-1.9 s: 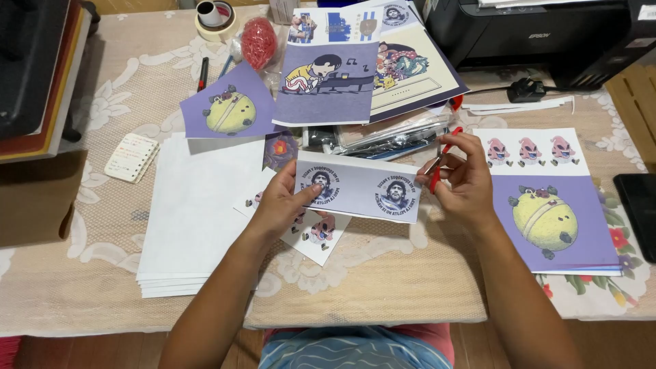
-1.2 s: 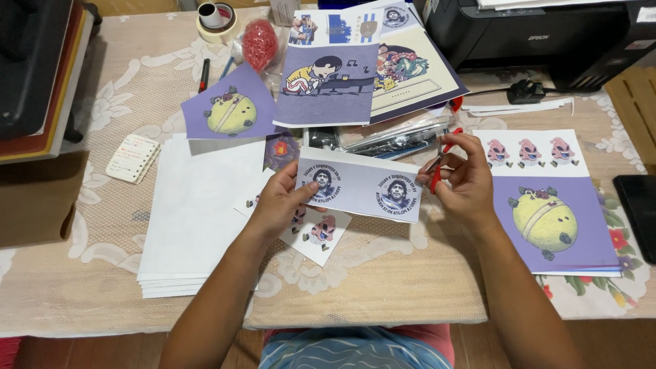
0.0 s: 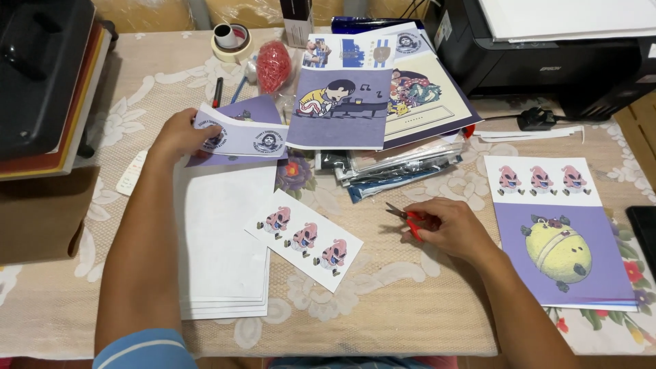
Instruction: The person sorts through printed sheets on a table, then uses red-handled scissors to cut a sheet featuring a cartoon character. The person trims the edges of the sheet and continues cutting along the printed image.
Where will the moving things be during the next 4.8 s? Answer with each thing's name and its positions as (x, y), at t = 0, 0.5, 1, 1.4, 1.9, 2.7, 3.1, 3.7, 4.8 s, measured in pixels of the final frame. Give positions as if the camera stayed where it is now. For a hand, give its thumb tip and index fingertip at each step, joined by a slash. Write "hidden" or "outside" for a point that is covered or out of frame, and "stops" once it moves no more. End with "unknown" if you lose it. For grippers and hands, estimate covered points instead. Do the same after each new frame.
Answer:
red-handled scissors: (409, 219) (420, 212) (422, 210) (441, 195) (466, 182) (520, 173) (515, 171) (486, 170) (501, 171)
purple sheet with cartoon pianist: (342, 94) (342, 94) (335, 88) (327, 129) (350, 186) (396, 211) (403, 213) (394, 223) (419, 227)
left hand: (222, 131)/(209, 120) (295, 108)/(280, 101) (300, 102)/(299, 90) (272, 149)/(273, 138) (296, 194)/(300, 184) (331, 219)/(342, 196) (337, 237)/(349, 221) (344, 170)/(344, 165) (369, 131)/(376, 124)
right hand: (416, 233)/(408, 209) (423, 227)/(419, 206) (423, 226)/(423, 203) (419, 212)/(427, 187) (445, 195)/(455, 164) (494, 174)/(524, 156) (488, 171)/(525, 155) (462, 182)/(501, 155) (478, 179)/(520, 153)

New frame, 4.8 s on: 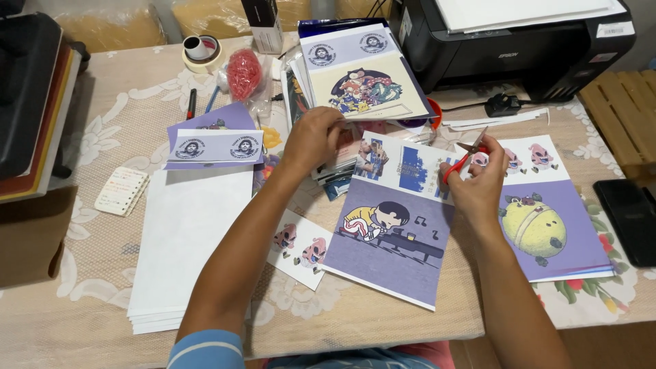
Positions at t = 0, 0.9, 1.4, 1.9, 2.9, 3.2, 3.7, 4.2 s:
cream Pokémon print sheet: (364, 84) (353, 95) (352, 78) (351, 96) (326, 51) (313, 46) (348, 72) (358, 98)
left hand: (339, 129)/(345, 122) (337, 147)/(336, 133) (328, 120)/(334, 112) (332, 145)/(339, 143) (289, 71)/(289, 73) (267, 57)/(271, 64) (342, 101)/(341, 103) (355, 149)/(350, 144)
right hand: (446, 167)/(483, 138) (440, 168)/(477, 140) (439, 169)/(477, 139) (438, 169)/(475, 140) stops

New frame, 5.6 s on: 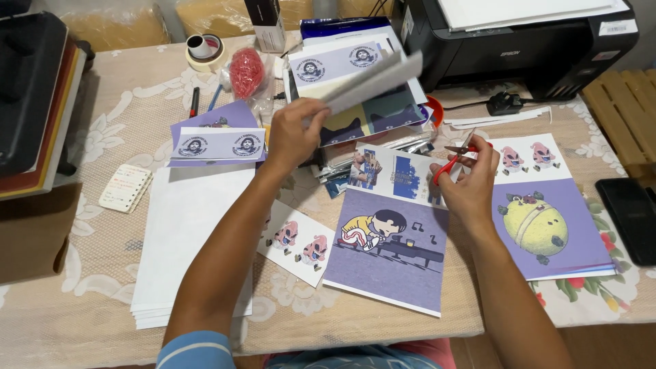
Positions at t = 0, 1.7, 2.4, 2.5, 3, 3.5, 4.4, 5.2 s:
red-handled scissors: (458, 157) (456, 158) (457, 157) (458, 158) (454, 158) (454, 159) (462, 157) (475, 155)
purple sheet with cartoon pianist: (391, 228) (391, 230) (391, 231) (391, 233) (391, 234) (389, 234) (389, 236) (409, 241)
cream Pokémon print sheet: (354, 76) hidden (353, 91) (351, 92) (329, 81) (298, 52) (327, 98) (326, 100)
dark evolution print sheet: hidden hidden hidden hidden (347, 109) (381, 97) stops
sheet with four cat faces: (369, 116) (369, 116) (350, 139) (348, 142) (341, 151) (342, 155) (342, 155) hidden
right hand: (434, 167)/(471, 138) (433, 170)/(469, 140) (434, 169)/(470, 139) (434, 169)/(470, 139) (431, 170)/(466, 140) (430, 171)/(465, 140) (436, 170)/(474, 138) (454, 168)/(472, 131)

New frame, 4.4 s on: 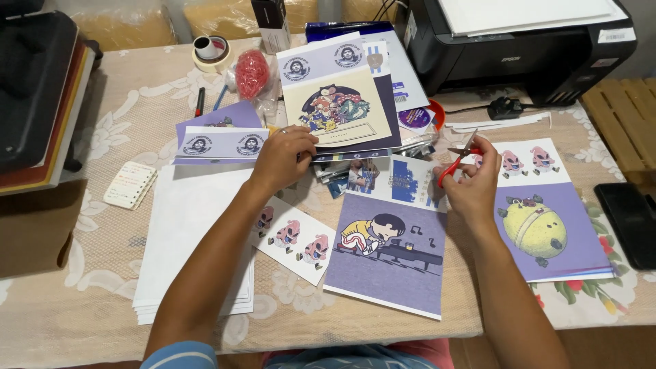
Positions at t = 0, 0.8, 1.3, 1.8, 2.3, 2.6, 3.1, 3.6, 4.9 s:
red-handled scissors: (462, 158) (475, 156) (504, 156) (490, 156) (461, 170) (449, 168) (470, 158) (469, 167) (390, 232)
purple sheet with cartoon pianist: (390, 235) (409, 240) (430, 241) (382, 212) (354, 209) (361, 201) (383, 196) (371, 198) (304, 141)
paper strip with three pink characters: (289, 236) (289, 236) (289, 236) (264, 214) (236, 246) stops
left hand: (308, 151)/(316, 154) (353, 215)/(341, 197) (391, 215)/(377, 202) (353, 179)/(351, 166) (353, 168)/(359, 160) (356, 156)/(368, 137) (418, 300)/(428, 273) (366, 250)/(371, 251) (356, 208)/(347, 189)
right hand: (436, 171)/(475, 139) (454, 168)/(472, 132) (494, 189)/(490, 131) (480, 172)/(477, 134) (450, 193)/(443, 149) (428, 180)/(441, 143) (450, 172)/(458, 139) (450, 184)/(453, 145) (378, 266)/(369, 235)

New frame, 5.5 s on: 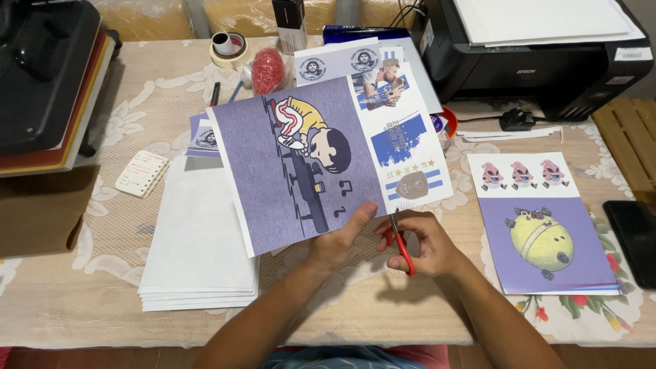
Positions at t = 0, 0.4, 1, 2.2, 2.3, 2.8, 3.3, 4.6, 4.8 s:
red-handled scissors: (400, 241) (401, 240) (399, 243) (498, 190) (501, 190) (472, 197) (480, 205) (514, 171) (487, 173)
purple sheet with cartoon pianist: (328, 156) (329, 160) (330, 161) (405, 228) (422, 229) (422, 249) (424, 251) (405, 192) (397, 191)
left hand: (381, 215)/(369, 200) (383, 217)/(374, 208) (379, 213)/(370, 200) (417, 331)/(408, 296) (422, 360)/(415, 321) (370, 325)/(368, 318) (379, 243)/(357, 215) (368, 155)/(355, 141) (355, 149)/(342, 138)
right hand: (385, 263)/(377, 238) (390, 269)/(378, 239) (387, 268)/(378, 239) (472, 203)/(494, 174) (480, 201)/(501, 172) (457, 213)/(472, 194) (461, 215)/(475, 203) (487, 177)/(515, 150) (465, 180)/(488, 153)

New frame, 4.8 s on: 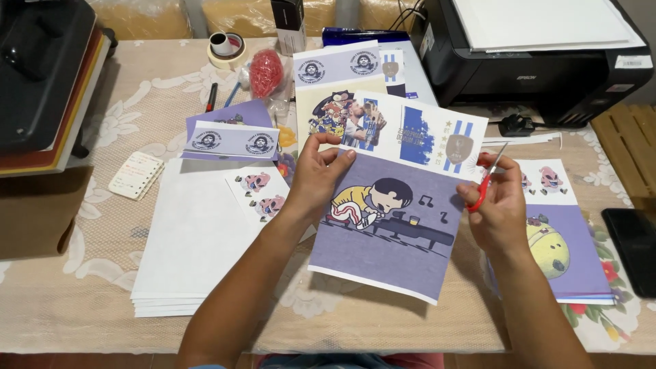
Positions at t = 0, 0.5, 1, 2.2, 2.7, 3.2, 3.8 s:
red-handled scissors: (486, 180) (458, 176) (448, 177) (444, 188) (448, 186) (463, 182) (464, 187)
purple sheet with cartoon pianist: (395, 197) (393, 202) (379, 199) (375, 198) (378, 193) (379, 204) (392, 201)
left hand: (354, 154)/(340, 143) (344, 185)/(333, 171) (334, 188)/(328, 175) (323, 182)/(324, 175) (328, 182)/(331, 179) (333, 180)/(338, 178) (344, 194)/(347, 182)
right hand: (463, 187)/(487, 160) (431, 181)/(454, 158) (426, 178)/(446, 157) (427, 191)/(426, 189) (431, 189)/(434, 185) (453, 181)/(443, 175) (441, 187)/(472, 166)

